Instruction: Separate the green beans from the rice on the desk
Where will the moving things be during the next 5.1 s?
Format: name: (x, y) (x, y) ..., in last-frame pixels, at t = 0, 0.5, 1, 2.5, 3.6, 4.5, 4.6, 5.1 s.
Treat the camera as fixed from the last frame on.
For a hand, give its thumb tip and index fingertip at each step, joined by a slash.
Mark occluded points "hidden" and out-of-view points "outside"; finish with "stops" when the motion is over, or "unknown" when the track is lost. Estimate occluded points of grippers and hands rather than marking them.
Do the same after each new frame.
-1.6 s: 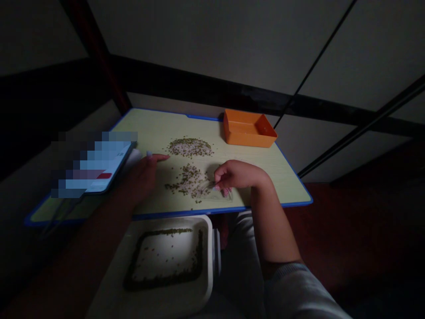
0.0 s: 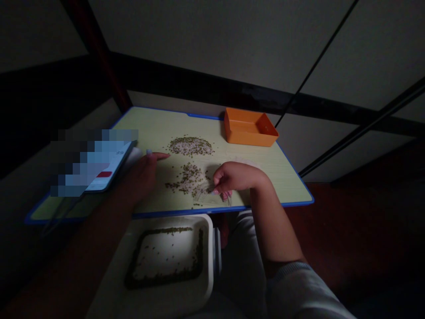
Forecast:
clear plastic scraper: (207, 194) (200, 197) (197, 202) (209, 185) (198, 182) (195, 185) stops
right hand: (215, 195)/(223, 196) (210, 200)/(220, 199) (207, 204)/(217, 203) (215, 186)/(222, 190) (202, 185)/(215, 187) (201, 186)/(212, 189) stops

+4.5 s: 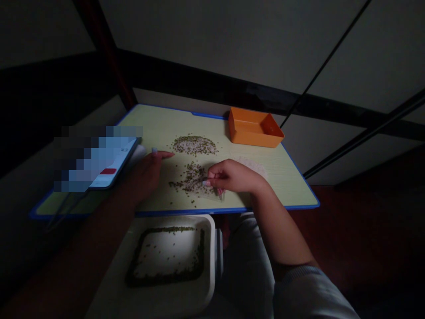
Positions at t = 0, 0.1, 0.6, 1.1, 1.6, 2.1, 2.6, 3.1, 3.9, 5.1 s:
clear plastic scraper: (199, 184) (198, 184) (198, 184) (201, 187) (209, 188) (208, 191) (204, 189) (201, 191) (180, 194) (188, 185)
right hand: (205, 186)/(216, 189) (204, 186)/(216, 189) (204, 185)/(215, 189) (206, 189)/(217, 191) (215, 188)/(225, 191) (215, 192)/(226, 193) (212, 190)/(223, 193) (210, 190)/(221, 193) (189, 195)/(204, 199) (194, 186)/(206, 191)

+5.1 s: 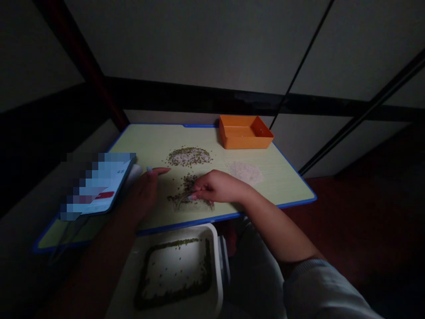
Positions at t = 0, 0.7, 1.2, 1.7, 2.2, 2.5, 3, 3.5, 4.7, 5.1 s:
clear plastic scraper: (185, 198) (197, 175) (194, 173) (191, 172) (185, 184) (183, 187) (189, 188) (169, 190) (205, 202) (205, 203)
scattered pile of green beans and rice: (188, 191) (194, 185) (193, 186) (191, 184) (184, 184) (184, 185) (185, 188) (176, 189) (184, 190) (184, 191)
left hand: (154, 170)/(167, 170) (153, 171)/(167, 170) (154, 173)/(166, 169) (156, 172)/(169, 171) (157, 174)/(168, 172) (157, 175)/(167, 171) (159, 176)/(168, 174) (157, 172)/(170, 172) (160, 173)/(172, 179) (158, 172)/(173, 175)
right hand: (191, 198)/(204, 201) (204, 170)/(210, 174) (202, 170)/(208, 175) (199, 170)/(206, 172) (186, 184)/(196, 183) (186, 187)/(196, 186) (191, 185)/(200, 186) (171, 194)/(184, 189) (218, 201)/(221, 213) (217, 203)/(219, 216)

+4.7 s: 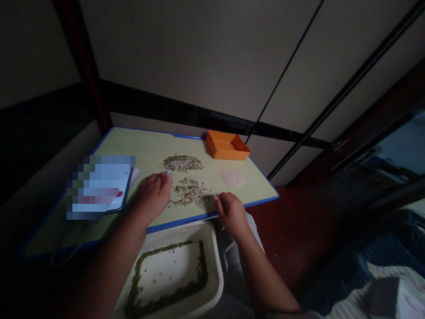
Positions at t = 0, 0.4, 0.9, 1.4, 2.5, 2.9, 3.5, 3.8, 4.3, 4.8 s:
right hand: (217, 198)/(219, 208) (217, 199)/(218, 210) (214, 196)/(216, 205) (213, 193)/(215, 202) (211, 194)/(212, 204) (214, 193)/(215, 203) (210, 194)/(212, 203) (210, 194)/(214, 203) (210, 192)/(213, 202) (210, 195)/(213, 205)

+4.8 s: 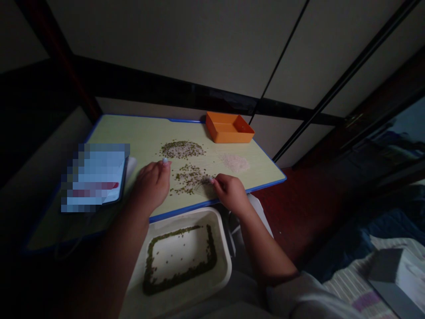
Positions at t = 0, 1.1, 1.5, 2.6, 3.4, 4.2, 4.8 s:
clear plastic scraper: (204, 184) (199, 183) (198, 183) (198, 183) (193, 185) (188, 186) (183, 195)
right hand: (212, 181)/(217, 191) (209, 181)/(213, 191) (208, 180)/(212, 190) (206, 179)/(210, 189) (201, 180)/(206, 189) (196, 180)/(201, 189) (191, 186)/(198, 195)

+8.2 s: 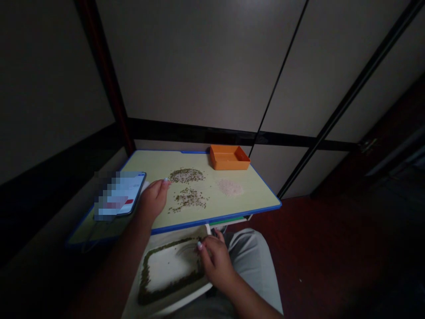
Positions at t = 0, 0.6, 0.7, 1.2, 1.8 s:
clear plastic scraper: (189, 253) (185, 254) (185, 256) (185, 265) (187, 282)
left hand: (166, 183)/(171, 185) (171, 173)/(172, 177) (172, 171)/(171, 174) (174, 178)/(173, 174) (177, 180)/(175, 175)
right hand: (200, 246)/(200, 258) (196, 245)/(194, 258) (196, 246)/(194, 260) (198, 258)/(194, 265) (199, 276)/(193, 277)

